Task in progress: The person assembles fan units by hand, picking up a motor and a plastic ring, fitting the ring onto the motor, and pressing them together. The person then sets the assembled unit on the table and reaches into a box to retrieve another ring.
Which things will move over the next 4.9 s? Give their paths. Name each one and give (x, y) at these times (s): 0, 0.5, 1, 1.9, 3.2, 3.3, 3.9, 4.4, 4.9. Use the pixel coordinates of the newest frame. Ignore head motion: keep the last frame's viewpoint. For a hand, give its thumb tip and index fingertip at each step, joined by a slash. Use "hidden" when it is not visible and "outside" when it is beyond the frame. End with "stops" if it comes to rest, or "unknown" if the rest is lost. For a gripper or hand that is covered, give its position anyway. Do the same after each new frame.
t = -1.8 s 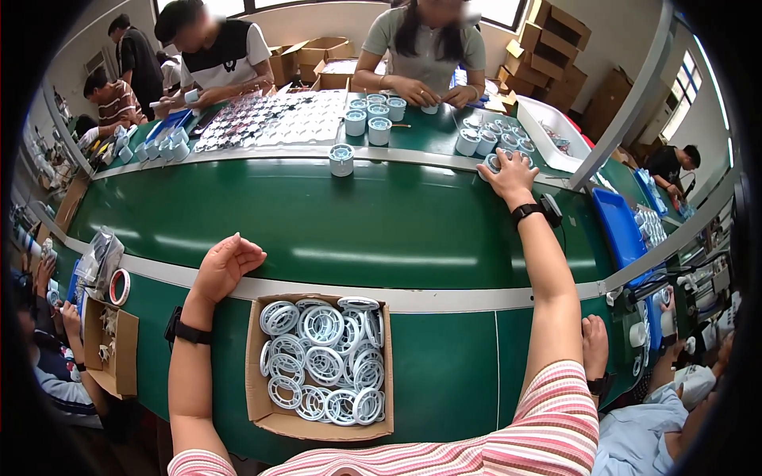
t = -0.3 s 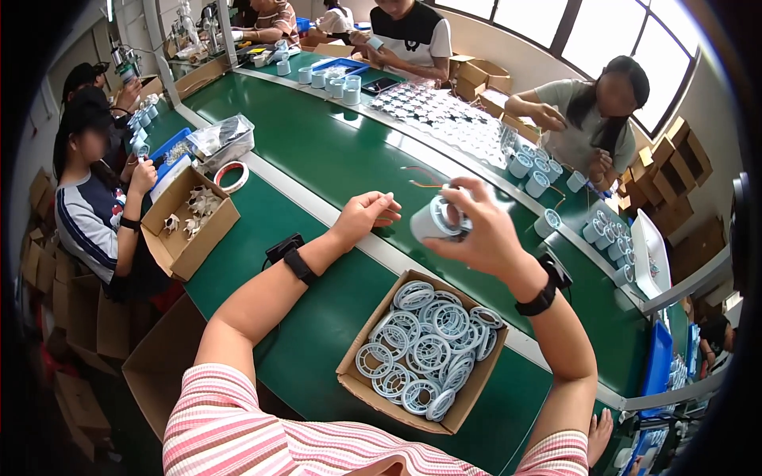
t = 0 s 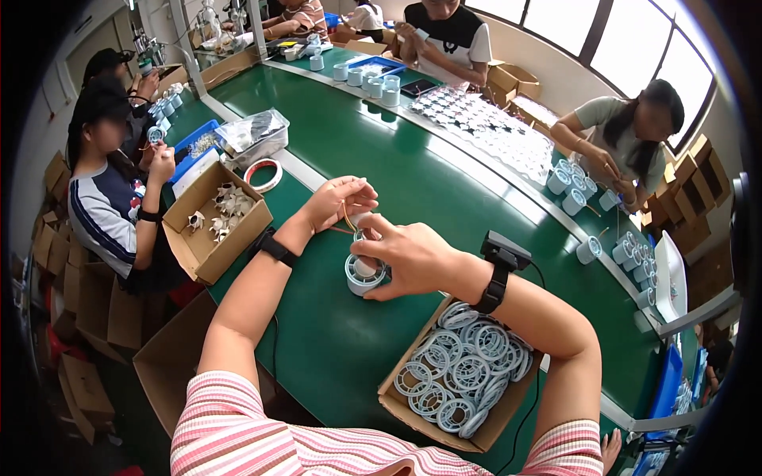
bunch of light blue fan motors: (368, 264) (358, 263) (362, 256) (329, 282) stops
bunch of light blue fan motors: hidden hidden hidden hidden (628, 247) (628, 247) (622, 254) (527, 247) (376, 271)
left hand: (360, 179)/(370, 191) (369, 186)/(376, 192) (373, 186)/(378, 192) (352, 184)/(358, 189) (313, 162)/(326, 166) (311, 162)/(325, 166) (332, 165)/(346, 170) (343, 163)/(353, 169) (109, 441)/(147, 416)
right hand: (377, 293)/(360, 249) (387, 276)/(348, 226) (377, 252)/(373, 218) (504, 238)/(509, 229) (607, 228)/(622, 216) (609, 235)/(624, 225) (606, 247)/(620, 240) (509, 268)/(526, 226) (377, 305)/(359, 253)

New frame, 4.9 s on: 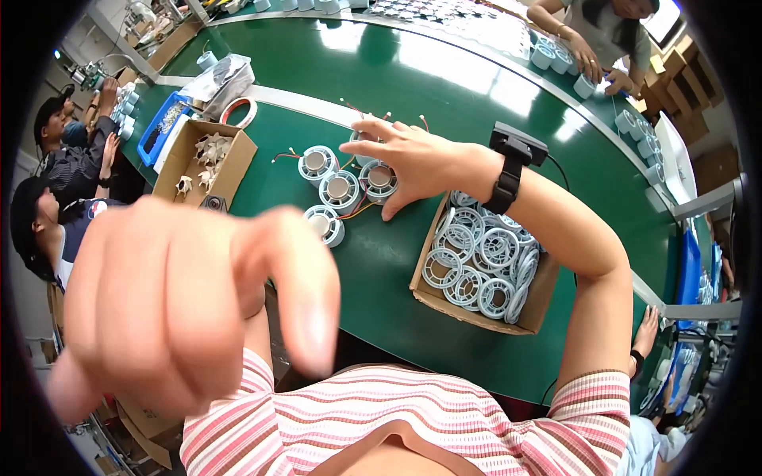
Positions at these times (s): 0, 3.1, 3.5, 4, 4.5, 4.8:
bunch of light blue fan motors: (376, 162) (337, 178) stops
left hand: (96, 429)/(150, 389) (175, 207)/(174, 285) (180, 217)/(177, 289) (187, 166)/(173, 248) (203, 165)/(182, 250) (206, 161)/(182, 249)
right hand: (388, 204)/(354, 155) (597, 221)/(582, 213) stops

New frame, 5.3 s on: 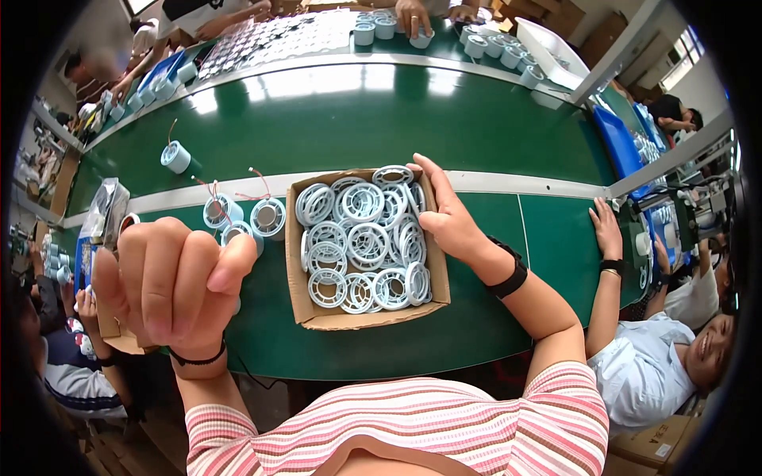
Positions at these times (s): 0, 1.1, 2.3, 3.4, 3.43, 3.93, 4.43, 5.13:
bunch of light blue fan motors: hidden (515, 62) (510, 57) (250, 332) (253, 333) (232, 319) (225, 316) (225, 316)
left hand: (96, 253)/(133, 328) (243, 256)/(248, 266) (246, 268)/(249, 280) (122, 240)/(135, 245) (123, 240)/(135, 245) (121, 240)/(133, 243) (124, 246)/(134, 250) (123, 255)/(130, 253)
right hand: (420, 212)/(414, 156) (498, 62)/(526, 54) (487, 50)/(515, 46) (283, 351)/(233, 332) (284, 354)/(236, 337) (259, 346)/(208, 322) (376, 60)/(382, 33) (457, 30)/(470, 21)

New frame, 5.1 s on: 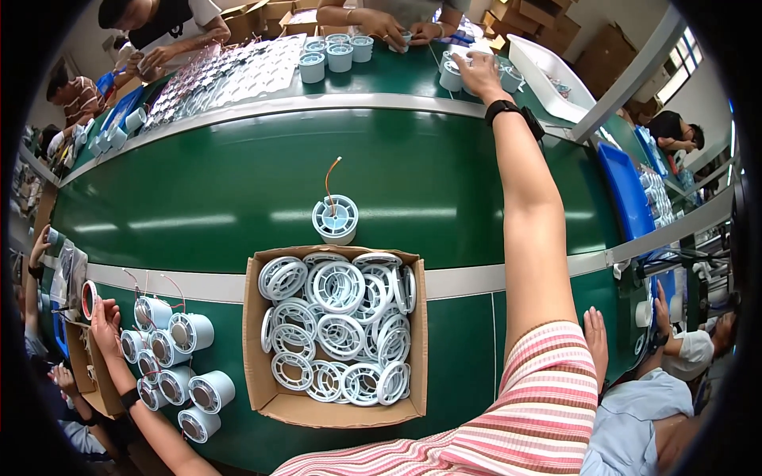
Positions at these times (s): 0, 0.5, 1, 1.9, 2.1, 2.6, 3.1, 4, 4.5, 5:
light blue fan motor: hidden hidden (458, 88) (415, 430) outside (226, 411) (218, 413) stops
light blue fan motor: hidden hidden hidden (453, 340) (272, 471) (219, 377) (211, 375) stops
light blue fan motor: hidden hidden hidden hidden hidden (260, 391) (253, 401) (265, 412) (319, 416) (320, 419)
light blue plastic ring: hidden hidden hidden hidden hidden hidden hidden (367, 358) (379, 417) (383, 416)
left hand: (98, 297)/(106, 295) (99, 298)/(106, 295) (100, 286)/(107, 287) (139, 252)/(138, 258) (138, 252)/(138, 259) (138, 249)/(139, 257) (92, 267)/(100, 269) (254, 412)/(258, 385) (326, 430)/(318, 390) (333, 427)/(316, 391)
right hand: (451, 61)/(465, 50) (434, 81)/(455, 57) (433, 92)/(456, 74) (415, 397)/(453, 341) outside/(280, 465) (244, 406)/(212, 374) (292, 432)/(262, 412) (351, 369)/(358, 354) (379, 434)/(380, 427) (397, 416)/(407, 400)

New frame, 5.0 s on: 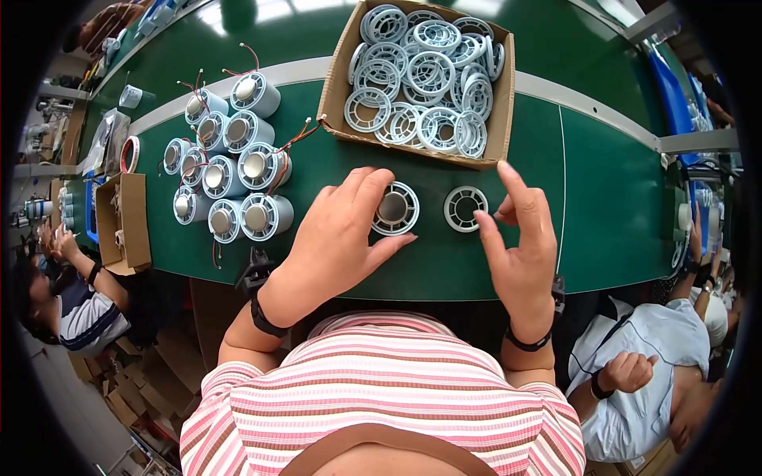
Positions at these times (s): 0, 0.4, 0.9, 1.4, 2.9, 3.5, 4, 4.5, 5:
light blue fan motor: (394, 208) (387, 216) (395, 225) (407, 235) (416, 235) (417, 235) (421, 243) (378, 232) (401, 240)
light blue plastic ring: (466, 208) (466, 208) (466, 212) (437, 234) (476, 207) (476, 207) (476, 207) (476, 207) (404, 245)
left hand: (402, 235)/(392, 174) (399, 247)/(387, 185) (403, 257)/(404, 197) (414, 264)/(424, 203) (422, 254)/(428, 206) (420, 254)/(428, 207) (419, 261)/(432, 214) (385, 254)/(386, 192) (398, 262)/(410, 204)
right hand: (477, 220)/(492, 191) (503, 175)/(505, 148) (455, 233)/(477, 187) (443, 251)/(458, 194) (447, 244)/(449, 236) (449, 243)/(450, 235) (457, 236)/(461, 232) (483, 236)/(494, 205) (420, 268)/(416, 214)

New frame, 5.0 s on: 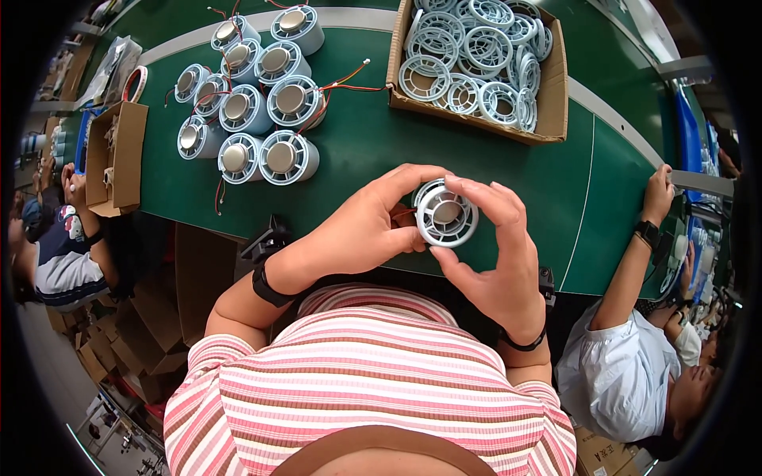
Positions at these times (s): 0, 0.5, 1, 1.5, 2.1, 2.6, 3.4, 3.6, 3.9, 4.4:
light blue fan motor: (288, 157) (288, 157) (288, 157) (288, 157) (402, 186) (413, 195) (409, 200) (430, 211) (437, 214) (436, 214)
light blue fan motor: (441, 209) (445, 213) (447, 213) (537, 205) (630, 206) (630, 206) hidden hidden hidden hidden
light blue plastic ring: (448, 214) (445, 212) (446, 212) (546, 206) (641, 209) hidden hidden hidden hidden hidden
light blue plastic ring: hidden hidden hidden hidden (463, 81) (462, 96) (464, 203) (445, 212) (439, 214) (437, 214)
left hand: (425, 234)/(445, 175) (438, 234)/(456, 182) (438, 225)/(453, 182) (344, 215)/(354, 163) (369, 215)/(400, 164) (404, 220)/(422, 162) (408, 236)/(421, 174) (424, 242)/(438, 180) (431, 241)/(444, 179) (426, 210)/(439, 183)
right hand: (449, 243)/(464, 185) (449, 244)/(449, 181) (443, 243)/(450, 182) (527, 219)/(538, 179) (450, 74)/(459, 59) (466, 98)/(464, 74) (454, 235)/(463, 189) (440, 239)/(460, 179) (429, 239)/(444, 179) (430, 240)/(443, 187)

